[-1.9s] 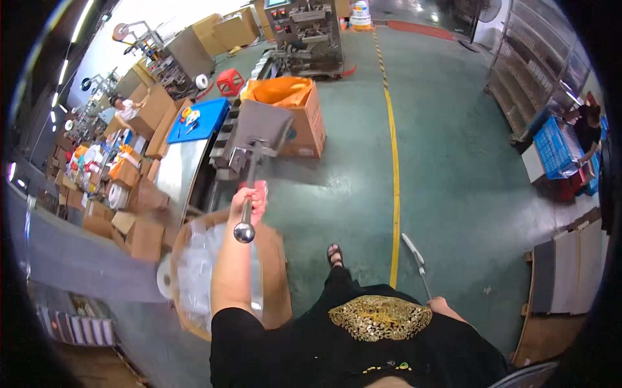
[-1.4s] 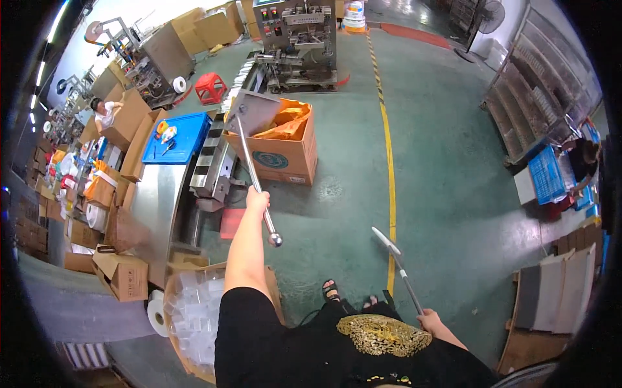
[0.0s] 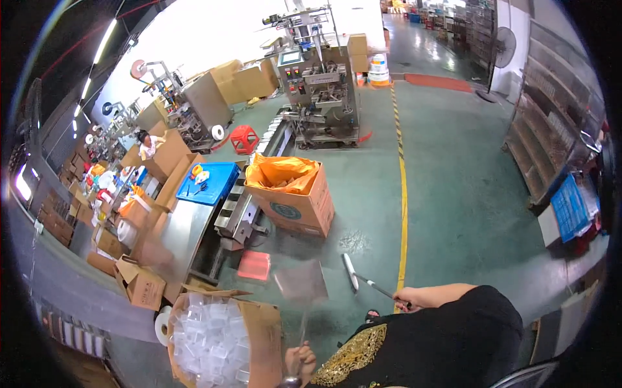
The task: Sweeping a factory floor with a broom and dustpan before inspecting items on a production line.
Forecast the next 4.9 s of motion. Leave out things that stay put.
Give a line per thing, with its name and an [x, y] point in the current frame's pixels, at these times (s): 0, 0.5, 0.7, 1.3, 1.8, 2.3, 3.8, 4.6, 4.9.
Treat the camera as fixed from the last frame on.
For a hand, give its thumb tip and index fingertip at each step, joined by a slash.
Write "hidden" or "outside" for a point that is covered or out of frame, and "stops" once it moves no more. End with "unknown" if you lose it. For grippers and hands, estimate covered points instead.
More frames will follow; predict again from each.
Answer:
long-handled metal dustpan: [302, 286] [292, 384] outside outside outside outside outside [119, 373] [100, 346]
broom with white head: [358, 275] [306, 356] outside outside outside hidden outside [118, 372] [99, 346]
cardboard box of clear plastic containers: [222, 341] [222, 341] [222, 341] [222, 341] [225, 346] [233, 337] [212, 346] [192, 316] [173, 301]
left hand: [302, 347]/[301, 351] [318, 387]/[322, 383] outside outside outside unknown
right hand: [393, 300]/[395, 303] [342, 371]/[346, 368] outside [265, 379]/[267, 376] outside outside outside [170, 353]/[174, 352] [150, 328]/[153, 328]

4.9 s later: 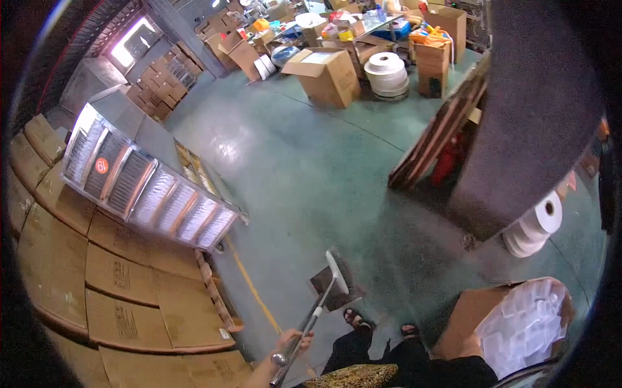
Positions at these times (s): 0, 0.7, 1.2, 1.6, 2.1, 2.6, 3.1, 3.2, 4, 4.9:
long-handled metal dustpan: [335, 288] [261, 151] [236, 124] [228, 109] [223, 97] [218, 90] [208, 89] [207, 88] [204, 81] [209, 64]
broom with white head: [330, 285] [256, 150] [233, 124] [225, 107] [220, 97] [215, 90] [207, 88] [206, 88] [202, 81] [208, 64]
cardboard box of clear plastic containers: [510, 328] [413, 244] [338, 177] [306, 140] [294, 116] [262, 86] [250, 81] [248, 82] [230, 75] [228, 56]
left hand: [299, 336]/[310, 337] [237, 169]/[242, 172] [218, 135]/[223, 136] [213, 115]/[217, 116] [211, 103]/[214, 103] [206, 95]/[209, 96] [200, 92]/[202, 93] [200, 92]/[202, 92] [197, 83]/[199, 84] [203, 66]/[204, 67]
right hand: [466, 339]/[466, 340] [378, 254]/[381, 257] [323, 193]/[326, 197] [300, 153]/[303, 156] [293, 128]/[295, 131] [263, 97]/[264, 98] [250, 91]/[252, 92] [248, 91]/[250, 92] [232, 81]/[233, 82] [229, 63]/[230, 64]

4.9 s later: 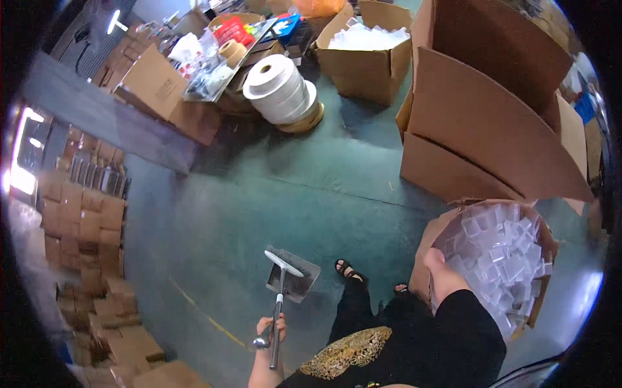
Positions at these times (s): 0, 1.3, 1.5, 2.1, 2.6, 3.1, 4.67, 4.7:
long-handled metal dustpan: [294, 278] [361, 108] [352, 96] [291, 127] [313, 172] [368, 282] hidden hidden
broom with white head: [282, 278] [345, 104] [339, 94] [279, 116] [299, 159] [406, 374] hidden hidden
cardboard box of clear plastic containers: [489, 264] [480, 149] stops
left hand: [271, 316]/[281, 314] [297, 117]/[308, 125] [287, 112]/[298, 119] [272, 145]/[276, 149] [276, 175]/[285, 183] [324, 253]/[318, 259] unknown
right hand: [429, 252]/[429, 254] [412, 128]/[411, 131] [412, 131]/[415, 133] [248, 114]/[246, 129] [280, 197]/[278, 198] outside unknown

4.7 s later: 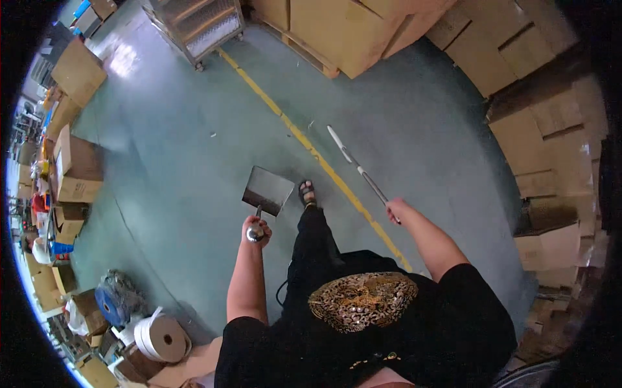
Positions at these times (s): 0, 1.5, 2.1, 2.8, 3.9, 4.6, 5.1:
long-handled metal dustpan: [266, 193] [284, 70] [276, 87] [245, 167] [258, 185] [208, 137] [202, 119]
broom with white head: [351, 158] [308, 60] [309, 47] [259, 160] [274, 180] [218, 75] [208, 102]
left hand: [257, 221]/[258, 226] [286, 80]/[287, 80] [277, 110]/[275, 113] [250, 190]/[248, 192] [269, 203]/[269, 207] [216, 153]/[218, 155] [204, 128]/[204, 131]
right hand: [388, 215]/[387, 214] [355, 75]/[351, 74] [355, 63]/[351, 60] [330, 146]/[319, 145] [348, 184]/[340, 180] [258, 80]/[254, 77] [251, 87]/[245, 89]

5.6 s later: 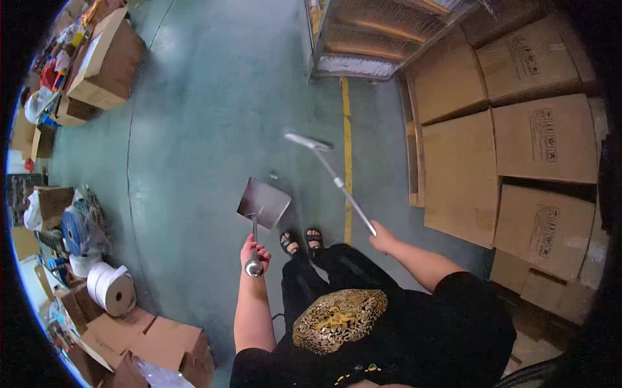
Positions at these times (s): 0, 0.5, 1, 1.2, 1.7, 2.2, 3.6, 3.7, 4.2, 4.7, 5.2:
long-handled metal dustpan: [262, 205] [300, 157] [312, 137] [312, 133] [256, 122] [206, 107] [198, 22] [206, 14] outside outside outside
broom with white head: [323, 160] [374, 85] [349, 112] [335, 131] [263, 78] [236, 19] outside outside outside outside outside
left hand: [255, 241]/[253, 234] [310, 160]/[307, 158] [341, 119]/[337, 122] [327, 123]/[330, 127] [249, 127]/[247, 124] [189, 87]/[188, 88] outside outside outside outside outside
right hand: [373, 236]/[372, 220] [386, 130]/[388, 126] [408, 159]/[402, 151] [418, 181]/[409, 174] [346, 133]/[341, 124] [270, 43]/[273, 39] outside outside outside outside outside

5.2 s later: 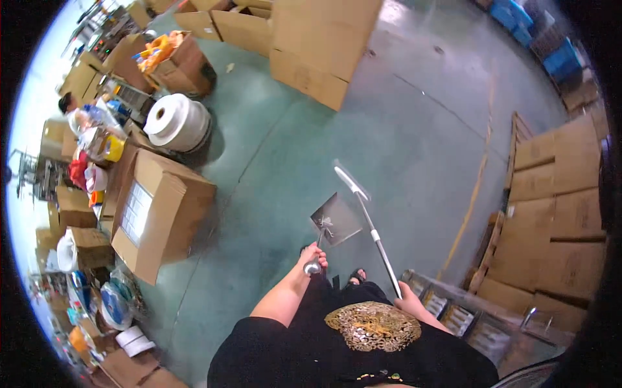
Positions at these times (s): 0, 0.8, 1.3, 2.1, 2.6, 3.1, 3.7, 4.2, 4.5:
long-handled metal dustpan: [334, 220] [253, 206] [255, 194] hidden hidden [258, 201] stops
broom with white head: [363, 206] [318, 206] [295, 142] [292, 85] [297, 108] [293, 92] [273, 85] [273, 63] [274, 85]
pale paper scrap: [229, 68] [229, 68] [229, 68] [229, 68] [270, 123] [261, 98] [165, 70] stops
left hand: [316, 243]/[318, 239] [245, 237]/[247, 242] [240, 211]/[245, 215] [256, 114]/[256, 114] [266, 109]/[264, 109] [256, 86]/[255, 87] [170, 56]/[169, 57] [188, 75]/[185, 70] [217, 152]/[209, 151]
right hand: [392, 295]/[396, 276] [364, 262]/[363, 248] [346, 200]/[346, 187] [326, 130]/[330, 128] [330, 130]/[333, 129] [322, 113]/[327, 116] [321, 104]/[323, 104] [318, 80]/[314, 77] [336, 86]/[329, 86]

